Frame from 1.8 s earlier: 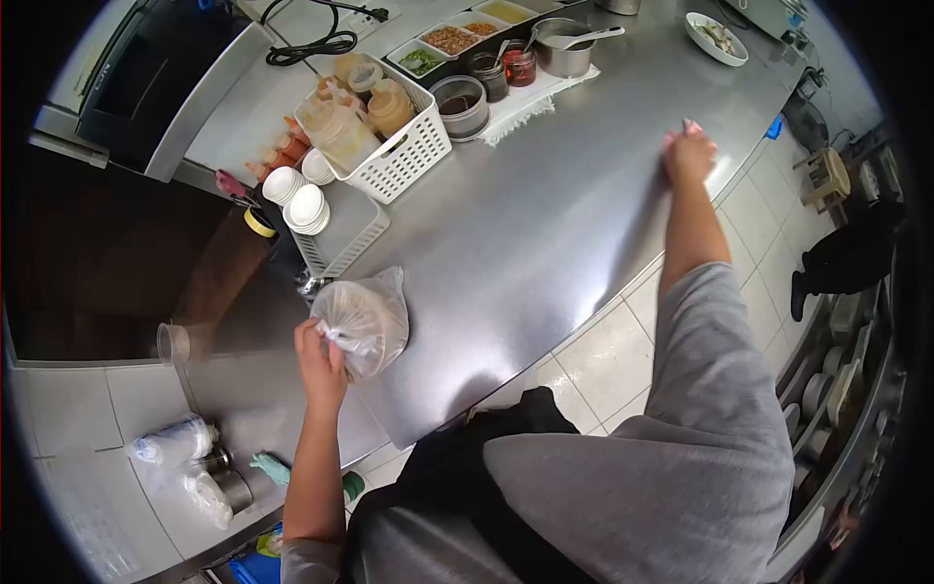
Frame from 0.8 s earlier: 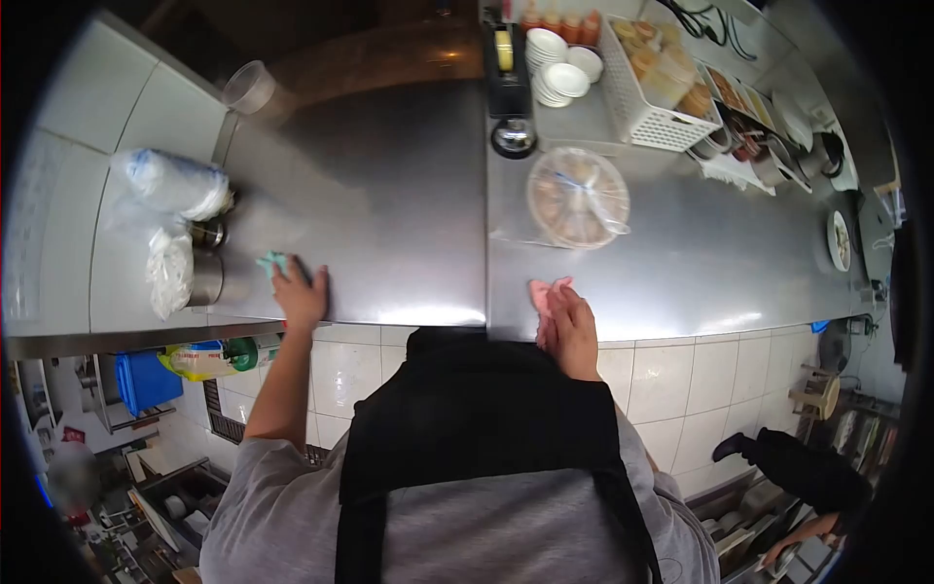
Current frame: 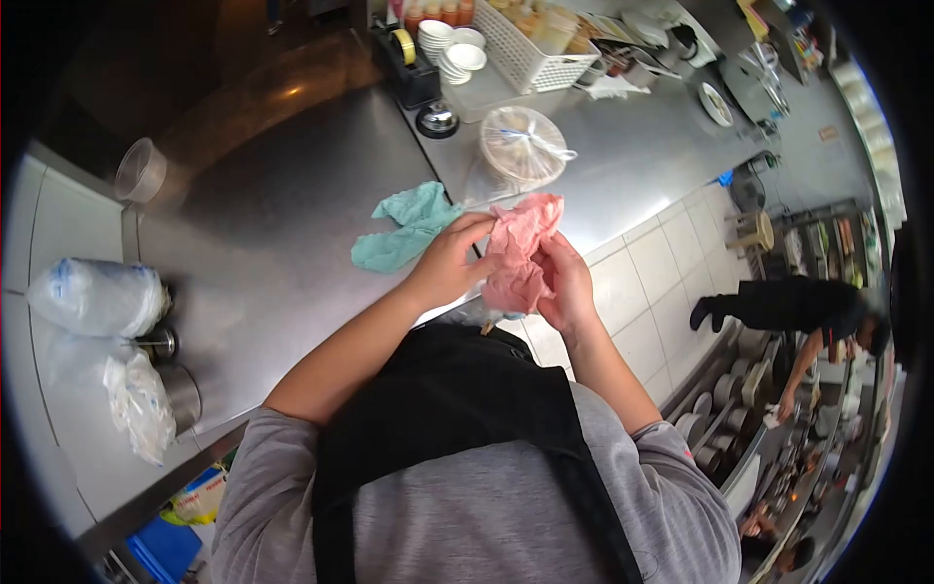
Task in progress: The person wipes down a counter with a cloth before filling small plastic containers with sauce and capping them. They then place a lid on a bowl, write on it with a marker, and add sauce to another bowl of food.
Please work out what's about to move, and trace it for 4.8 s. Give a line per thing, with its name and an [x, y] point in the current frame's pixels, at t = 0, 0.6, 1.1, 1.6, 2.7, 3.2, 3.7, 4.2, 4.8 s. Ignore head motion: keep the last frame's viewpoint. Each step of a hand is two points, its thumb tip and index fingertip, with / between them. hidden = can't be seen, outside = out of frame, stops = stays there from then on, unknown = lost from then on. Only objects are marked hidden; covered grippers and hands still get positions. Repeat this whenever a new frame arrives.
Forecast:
pink cloth: [520, 251] [694, 289] [760, 325] [720, 324] [583, 252] [707, 272] stops
teal cloth: [404, 228] [404, 228] [404, 228] [404, 228] [420, 222] [531, 272] [605, 264] [645, 305] [571, 297]
left hand: [499, 247]/[502, 226] [553, 202]/[564, 199] [571, 221]/[575, 221] [553, 231]/[565, 226] [451, 228]/[434, 203] [514, 251]/[527, 246] [529, 246]/[535, 243] [608, 276]/[611, 252] [509, 293]/[495, 228]
right hand: [546, 237]/[528, 218] [602, 251]/[601, 245] [639, 268]/[632, 258] [660, 246]/[623, 243] [566, 221]/[577, 196] [563, 250]/[542, 240] [653, 255]/[651, 242] [685, 280]/[697, 249] [636, 278]/[634, 255]

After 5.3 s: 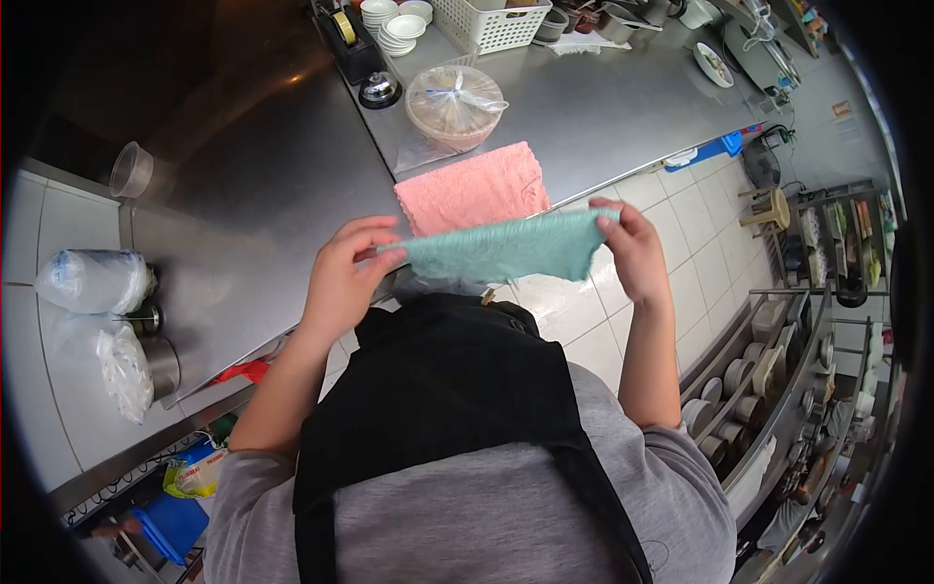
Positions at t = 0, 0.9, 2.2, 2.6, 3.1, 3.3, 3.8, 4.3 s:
pink cloth: [471, 191] [544, 153] [702, 77] [743, 102] [755, 93] [755, 83] [782, 104] hidden
teal cloth: [499, 250] [487, 182] [676, 93] [721, 108] [740, 101] [742, 92] [770, 106] [779, 112]
left hand: [397, 248]/[396, 231] [495, 220]/[504, 178] [696, 103]/[686, 79] [738, 123]/[734, 105] [748, 110]/[743, 94] [751, 100]/[745, 84] [774, 112]/[775, 107] [780, 118]/[783, 115]
right hand: [591, 221]/[591, 213] [542, 369]/[554, 361] [688, 315]/[677, 329] [701, 297]/[690, 314] [775, 204]/[770, 215] [773, 165]/[769, 170] [775, 247]/[772, 261] [789, 193]/[787, 204]

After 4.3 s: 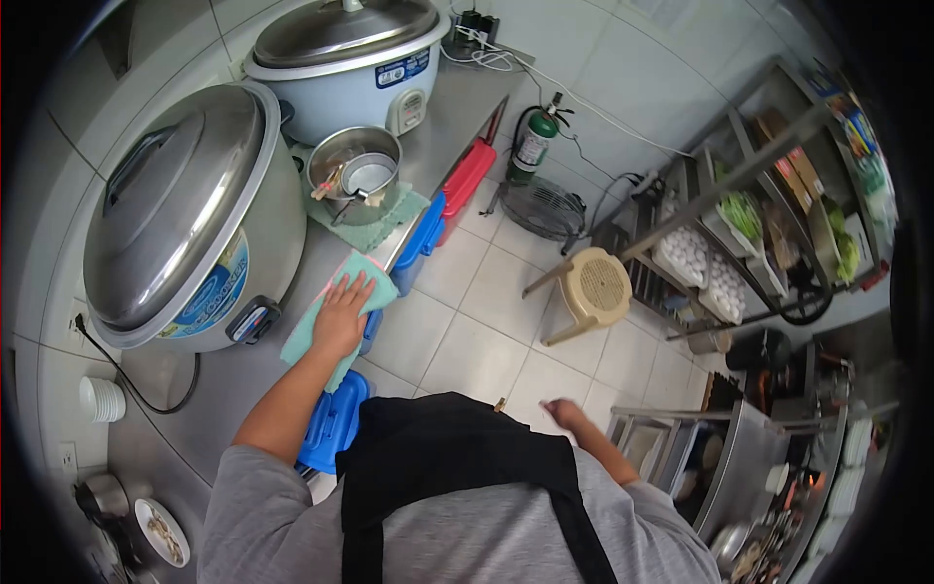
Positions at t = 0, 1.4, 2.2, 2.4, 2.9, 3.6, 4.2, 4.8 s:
pink cloth: hidden [441, 73] [495, 133] [498, 216] [493, 449] outside outside outside
teal cloth: [340, 314] [456, 80] [510, 155] [517, 219] [498, 413] outside outside outside
left hand: [364, 315]/[372, 279] [486, 90]/[461, 71] [526, 167]/[496, 141] [525, 235]/[481, 236] [499, 436]/[471, 433] outside outside outside
right hand: [540, 402]/[550, 413] [550, 145]/[553, 153] [498, 142]/[486, 145] [516, 206]/[503, 213] [479, 406]/[474, 422] outside outside outside

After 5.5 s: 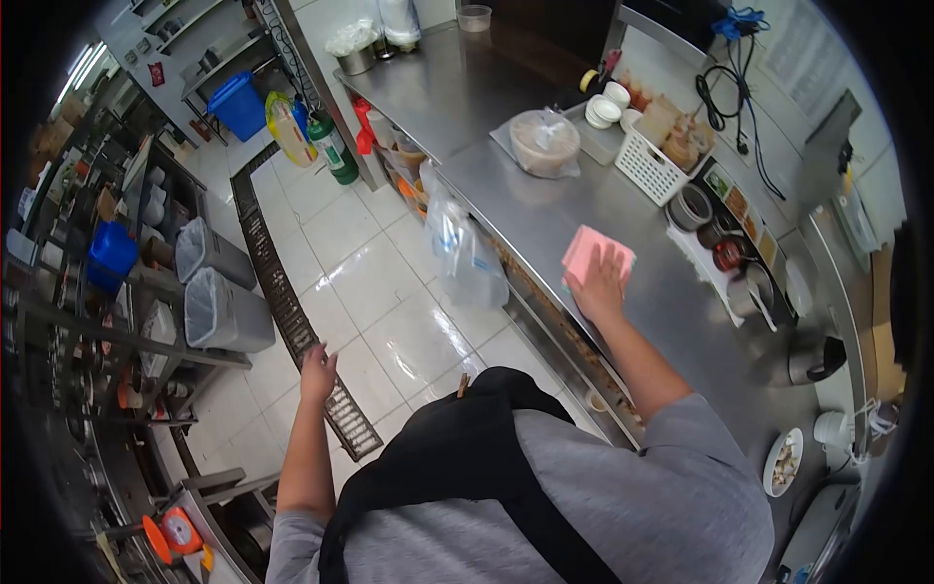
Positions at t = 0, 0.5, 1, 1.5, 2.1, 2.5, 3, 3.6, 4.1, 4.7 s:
pink cloth: [598, 258] [485, 161] [512, 94] [393, 99] [559, 126] [469, 61] [444, 48] [497, 130] [462, 152] [568, 211]
teal cloth: hidden hidden [484, 98] [485, 81] [486, 62] [486, 52] [457, 36] [459, 80] [461, 144] [498, 182]
left hand: [337, 359]/[327, 346] [327, 322]/[321, 324] [282, 281]/[275, 292] [363, 71]/[367, 61] [389, 70]/[392, 58] [391, 73]/[395, 61] [390, 72]/[394, 61] [386, 70]/[389, 59] [351, 86]/[349, 78] [427, 125]/[436, 106]
right hand: [567, 277]/[597, 245] [461, 158]/[480, 137] [475, 80]/[501, 71] [387, 85]/[387, 72] [515, 98]/[540, 87] [451, 50]/[466, 35] [437, 42]/[438, 32] [460, 111]/[480, 96] [437, 124]/[448, 121] [449, 230]/[453, 230]

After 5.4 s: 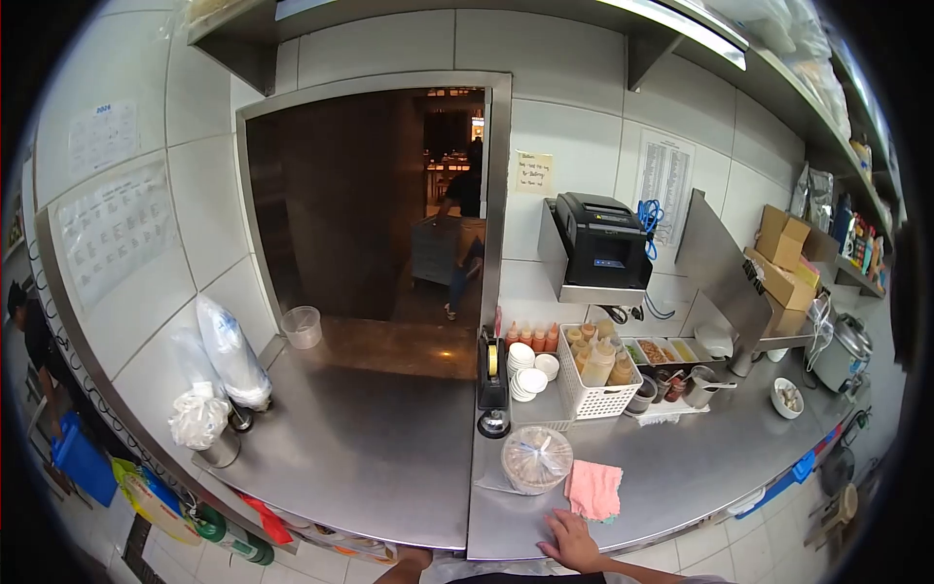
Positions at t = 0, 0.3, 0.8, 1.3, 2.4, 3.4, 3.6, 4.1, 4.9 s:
small clear sauce cup with hinged lid: hidden hidden hidden hidden [424, 501] [425, 512] [475, 483] [475, 509] [477, 499]
left hand: [432, 541]/[427, 531] [429, 538]/[427, 527] [393, 547]/[397, 532] [368, 541]/[376, 523] [403, 499]/[412, 488] [401, 504]/[411, 504] [372, 524]/[386, 522] [417, 559]/[413, 543] [426, 538]/[428, 523]
right hand: [539, 548]/[546, 520] [540, 547]/[544, 524] [545, 541]/[551, 520] [504, 547]/[505, 537] [413, 513]/[423, 493] [432, 507]/[430, 502] [467, 492]/[467, 494] [458, 519]/[463, 513] [471, 508]/[473, 499]

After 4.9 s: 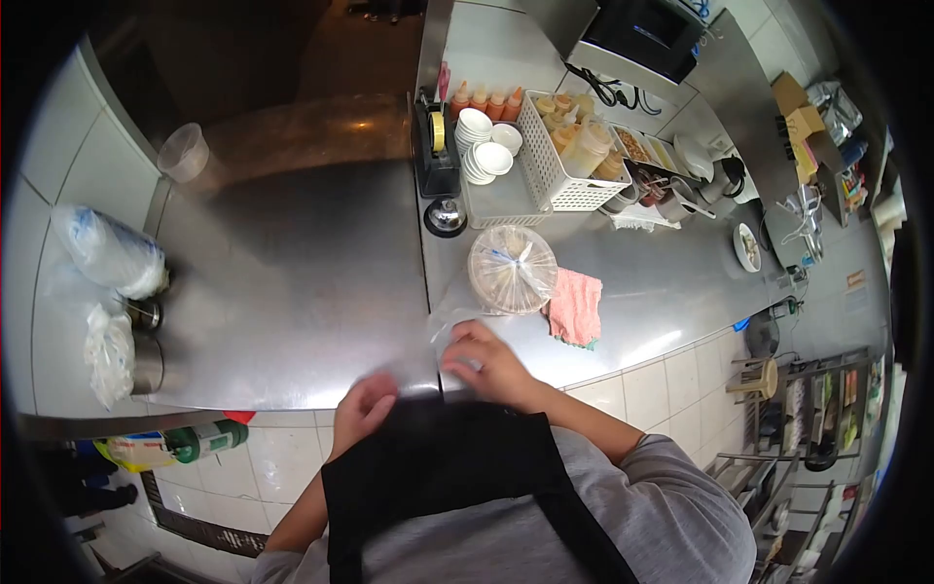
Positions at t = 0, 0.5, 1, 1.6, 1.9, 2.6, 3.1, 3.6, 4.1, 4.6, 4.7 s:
small clear sauce cup with hinged lid: [450, 342] [432, 314] [404, 323] stops
small clear sauce cup with hinged lid: [397, 377] [353, 334] [364, 315] [351, 308] [346, 309] [349, 309] [346, 312] [348, 313] [348, 311] [356, 301] [356, 300]
red sauce squeeze bottle: [514, 105] [514, 105] [514, 105] [515, 103] [512, 99] [409, 278] [404, 286] [408, 286] [441, 221] [511, 103] [510, 106]
left hand: [398, 407]/[393, 382] [369, 339]/[346, 313] [396, 337]/[356, 306] [363, 326]/[336, 293] [365, 321]/[338, 287] [365, 317]/[329, 290] [365, 323]/[331, 291] [367, 325]/[334, 291] [366, 319]/[328, 289] [369, 315]/[337, 286] [367, 314]/[335, 286]
right hand: [450, 366]/[450, 354] [430, 357]/[425, 341] [472, 120]/[471, 116] [516, 94]/[527, 90] [521, 75]/[529, 76] [375, 316]/[375, 281] [369, 336]/[376, 290] [365, 337]/[378, 288] [397, 222]/[415, 205] [505, 90]/[512, 79] [509, 92]/[522, 78]

